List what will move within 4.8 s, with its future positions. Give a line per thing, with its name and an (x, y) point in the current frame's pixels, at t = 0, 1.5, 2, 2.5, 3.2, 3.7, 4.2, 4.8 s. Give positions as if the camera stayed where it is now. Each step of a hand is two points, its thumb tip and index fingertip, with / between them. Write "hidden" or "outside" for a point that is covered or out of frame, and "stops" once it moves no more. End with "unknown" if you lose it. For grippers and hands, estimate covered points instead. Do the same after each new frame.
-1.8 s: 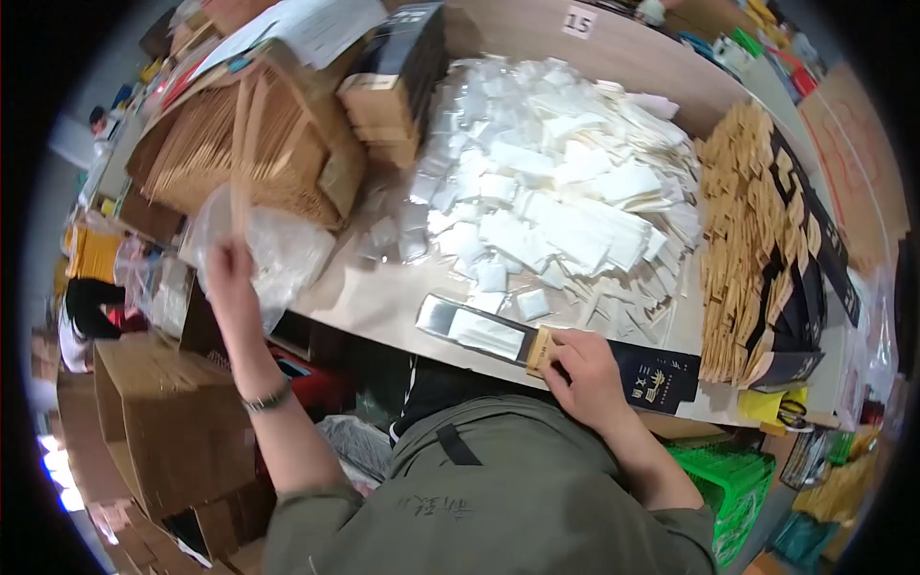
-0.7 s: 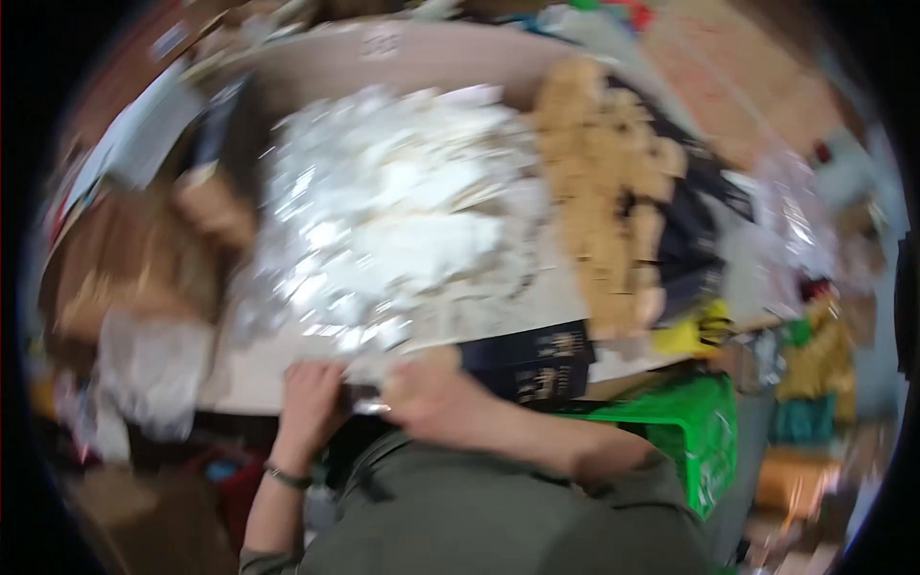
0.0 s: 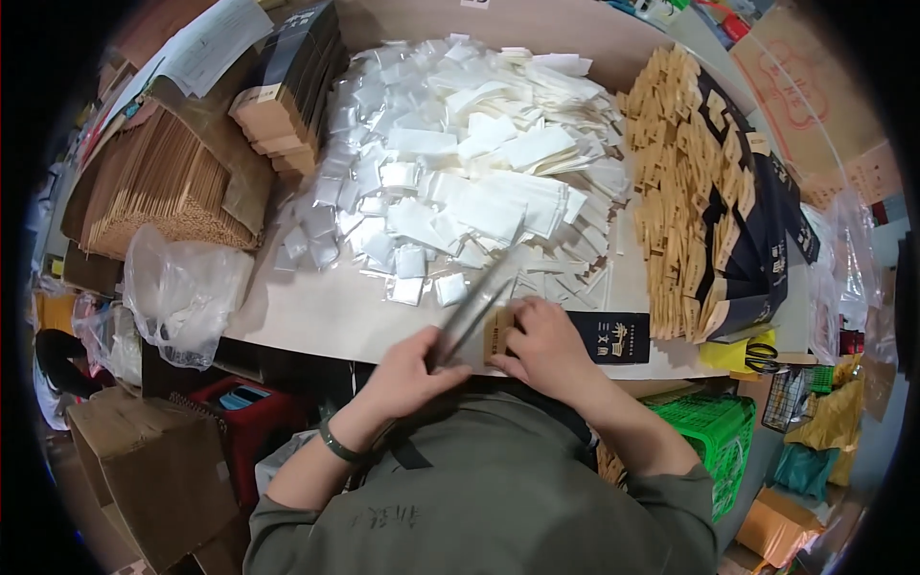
metal scoop: (477, 302) (402, 341) (402, 341) (402, 341) (402, 341) (411, 333) (392, 267) (388, 290)
black and tan paper sleeve: (572, 336) (545, 342) (545, 342) (545, 342) (539, 344) (551, 354) (749, 128) (707, 110)
pair of wooden chopsticks: hidden hidden hidden (161, 149) (409, 338) hidden hidden hidden
folded white napkin: hidden hidden (445, 240) (407, 335) (415, 340) hidden hidden hidden
left hand: (459, 381)/(450, 352) (356, 323)/(335, 303) (187, 172)/(185, 167) (157, 180)/(157, 173) (364, 343)/(362, 337) (428, 368)/(405, 304) (378, 316)/(359, 308) (372, 338)/(356, 331)
right hand: (497, 361)/(513, 341) (415, 241)/(419, 235) (434, 256)/(443, 255) (433, 342)/(442, 339) (464, 378)/(467, 349) (459, 365)/(448, 339) (748, 150)/(769, 132) (720, 142)/(723, 153)

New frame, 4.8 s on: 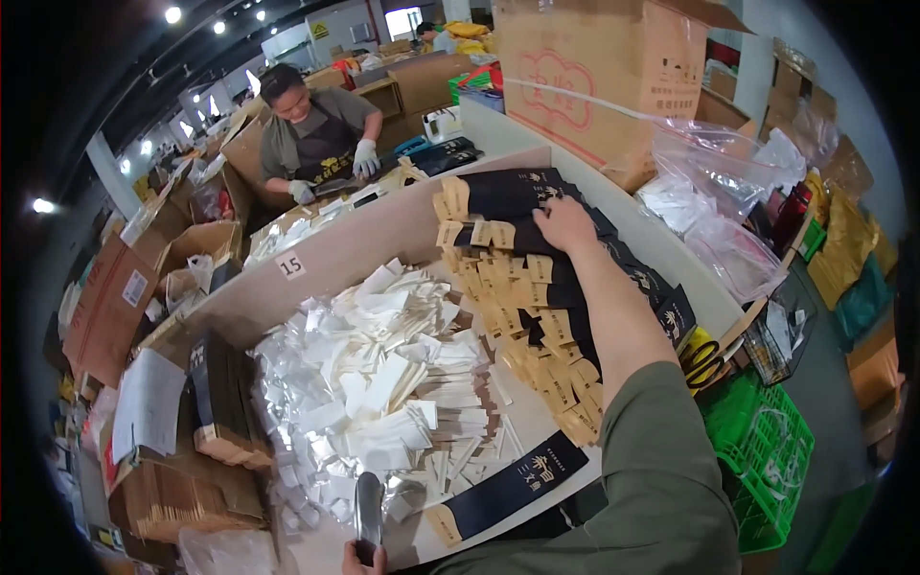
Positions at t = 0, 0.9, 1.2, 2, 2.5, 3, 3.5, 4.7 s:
metal scoop: (368, 515) (393, 526) (401, 551) (363, 559) (363, 559) (363, 559) (363, 559) (385, 558)
black and tan paper sleeve: (507, 489) (513, 478) (505, 482) (492, 489) (492, 489) (492, 489) (495, 487) (487, 504)
pair of wooden chopsticks: hidden hidden hidden hidden hidden (182, 477) (155, 486) hidden
folded white napkin: hidden hidden hidden hidden (373, 498) (384, 552) (386, 544) hidden
small clear square packet: hidden hidden hidden (301, 493) (391, 545) hidden hidden hidden
left hand: (377, 551)/(364, 550) (403, 564)/(371, 545) outside/(379, 542) (300, 493)/(295, 484) (382, 553)/(374, 548) (187, 482)/(188, 478) (165, 514)/(166, 511) (393, 565)/(367, 549)
right hand: (534, 213)/(547, 216) (445, 523)/(466, 513) (439, 525)/(448, 521) (379, 490)/(381, 485) (376, 486)/(379, 483) (400, 546)/(400, 543) (427, 537)/(424, 531) (414, 566)/(419, 556)

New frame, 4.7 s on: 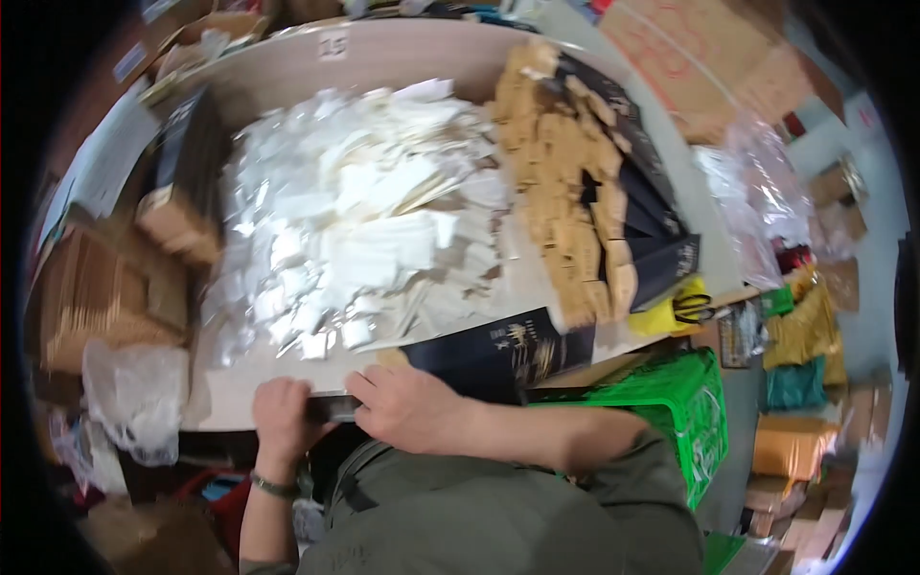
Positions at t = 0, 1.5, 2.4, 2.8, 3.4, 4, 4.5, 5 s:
metal scoop: (331, 407) (321, 396) (321, 396) (321, 396) (321, 396) (321, 396) (321, 396) (324, 328)
pair of wooden chopsticks: hidden hidden hidden hidden (291, 365) (363, 382) hidden hidden
folded white napkin: hidden hidden hidden hidden (328, 409) (361, 390) hidden hidden
left hand: (327, 420)/(306, 393) (325, 325)/(310, 299) (91, 285)/(84, 269) (117, 218)/(126, 218) (258, 416)/(262, 417) (344, 394)/(338, 389) (381, 382)/(371, 360) (337, 396)/(310, 373)
right hand: (369, 423)/(379, 411) (430, 313)/(425, 305) (380, 274)/(381, 267) (361, 302)/(370, 300) (352, 405)/(352, 393) (399, 414)/(393, 388) (403, 406)/(387, 376) (529, 202)/(543, 203)

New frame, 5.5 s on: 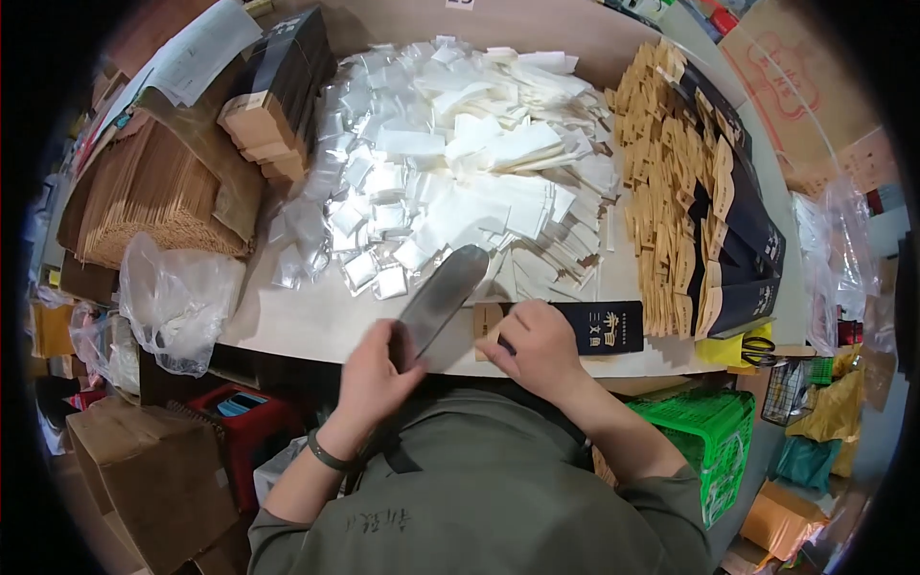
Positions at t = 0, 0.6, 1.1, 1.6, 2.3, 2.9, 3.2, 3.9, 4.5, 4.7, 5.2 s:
metal scoop: (438, 305) (390, 352) (388, 322) (388, 322) (388, 322) (388, 322) (388, 322) (382, 286) (429, 328) (421, 356) (387, 348)
black and tan paper sleeve: (563, 328) (539, 336) (535, 337) (535, 337) (535, 337) (547, 337) (533, 340) (722, 100) hidden hidden hidden
black and tan paper sleeve: hidden hidden hidden hidden hidden hidden (564, 320) (564, 320) (566, 328) (563, 327) (536, 334)
pair of wooden chopsticks: hidden hidden hidden hidden (168, 164) (385, 324) (417, 316) hidden hidden hidden hidden
folded white napkin: hidden hidden hidden (445, 235) (396, 323) (409, 328) (420, 326) hidden hidden hidden hidden
small clear square packet: hidden hidden (428, 266) (391, 346) hidden hidden hidden hidden hidden hidden hidden
left hand: (425, 371)/(414, 333) (436, 351)/(429, 297) (438, 283)/(427, 266) (378, 332)/(368, 322) (171, 178)/(172, 172) (320, 332)/(324, 325) (389, 315)/(387, 304) (399, 351)/(387, 334) (405, 374)/(381, 331) (394, 395)/(389, 336) (399, 288)/(391, 264)
right hand: (480, 350)/(499, 332) (472, 321)/(468, 313) (499, 272)/(504, 269) (452, 269)/(458, 266) (419, 335)/(423, 319) (467, 367)/(475, 349) (455, 361)/(465, 337) (672, 172)/(682, 154) (476, 336)/(491, 336) (476, 332)/(487, 337) (504, 284)/(519, 283)

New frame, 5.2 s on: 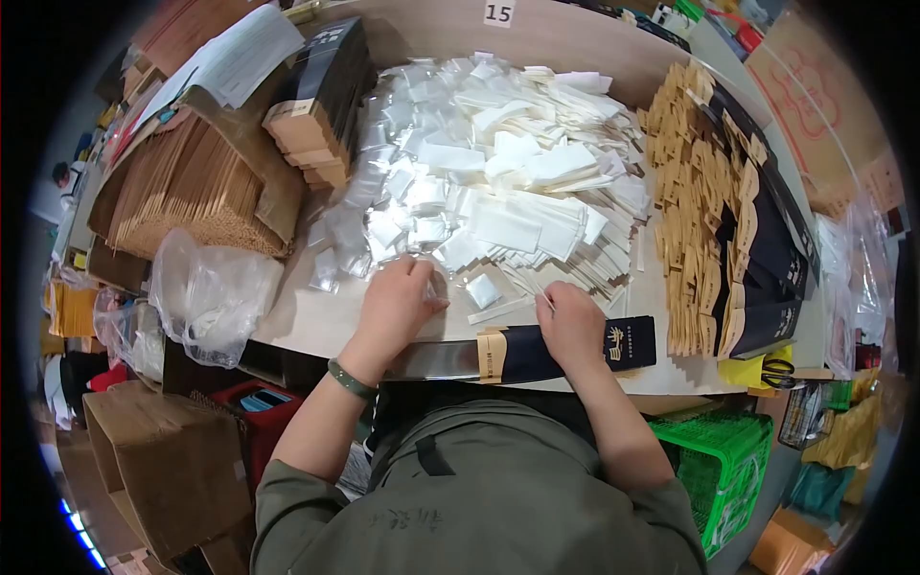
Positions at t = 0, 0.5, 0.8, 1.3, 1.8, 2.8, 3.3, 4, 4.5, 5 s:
metal scoop: (431, 359) (431, 359) (431, 359) (431, 359) (431, 359) (424, 340) (452, 335) (455, 378) (413, 352) (413, 352)
black and tan paper sleeve: hidden hidden hidden hidden hidden hidden (566, 347) (585, 346) (556, 351) (556, 351)
pair of wooden chopsticks: hidden hidden hidden (216, 155) (388, 348) hidden hidden hidden hidden hidden
folded white napkin: hidden (515, 228) (448, 301) (428, 353) (424, 354) hidden hidden hidden hidden hidden
small clear square packet: (428, 287) (430, 325) (431, 352) hidden hidden hidden hidden hidden hidden hidden
left hand: (435, 299)/(428, 276) (426, 346)/(438, 326) (341, 276)/(327, 247) (211, 176)/(209, 169) (331, 356)/(330, 353) (459, 378)/(449, 316) (460, 394)/(462, 366) (420, 411)/(418, 360) (403, 291)/(397, 262) (399, 276)/(399, 269)
right hand: (536, 301)/(550, 300) (524, 253)/(525, 246) (474, 319)/(480, 317) (453, 357)/(456, 340) (499, 385)/(503, 359) (490, 376)/(481, 341) (611, 308)/(612, 280) (499, 362)/(509, 361) (514, 317)/(520, 310) (553, 239)/(555, 237)

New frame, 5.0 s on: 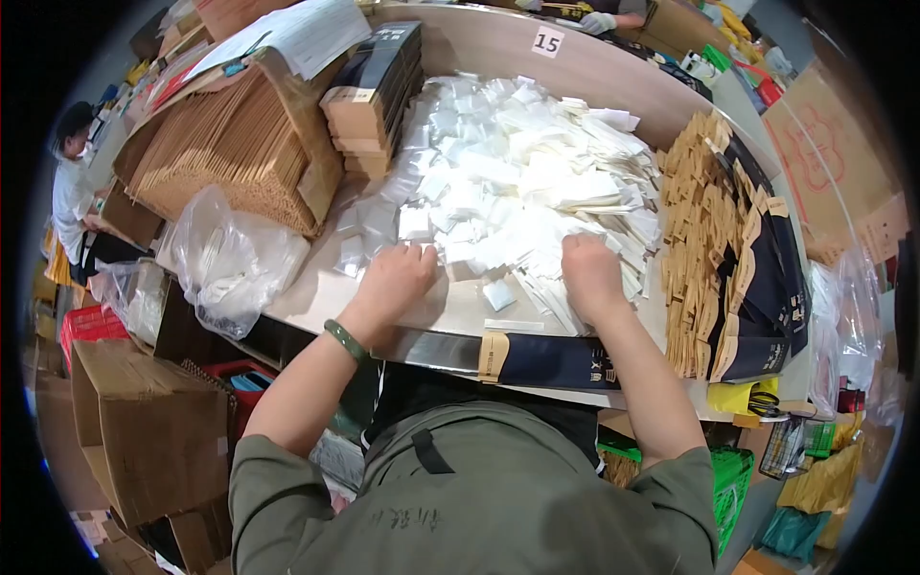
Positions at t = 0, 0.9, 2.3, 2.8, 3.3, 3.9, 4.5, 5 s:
metal scoop: (434, 352) (434, 352) (434, 352) (440, 346) (459, 314) (397, 315) (524, 356) (451, 364)
black and tan paper sleeve: (561, 361) (561, 361) (560, 369) (574, 370) (756, 175) (741, 186) hidden hidden
folded white napkin: hidden (434, 342) (461, 348) hidden hidden hidden hidden hidden
left hand: (422, 271)/(423, 264) (359, 210)/(349, 185) (435, 355)/(438, 345) (442, 368)/(443, 311) (449, 367)/(434, 352) (411, 361)/(403, 342) (502, 400)/(500, 353) (425, 397)/(417, 352)
right hand: (570, 257)/(572, 255) (454, 352)/(461, 346) (490, 391)/(495, 364) (486, 381)/(484, 356) (755, 201)/(764, 183) (743, 183)/(744, 184) (523, 394)/(525, 364) (500, 375)/(518, 383)

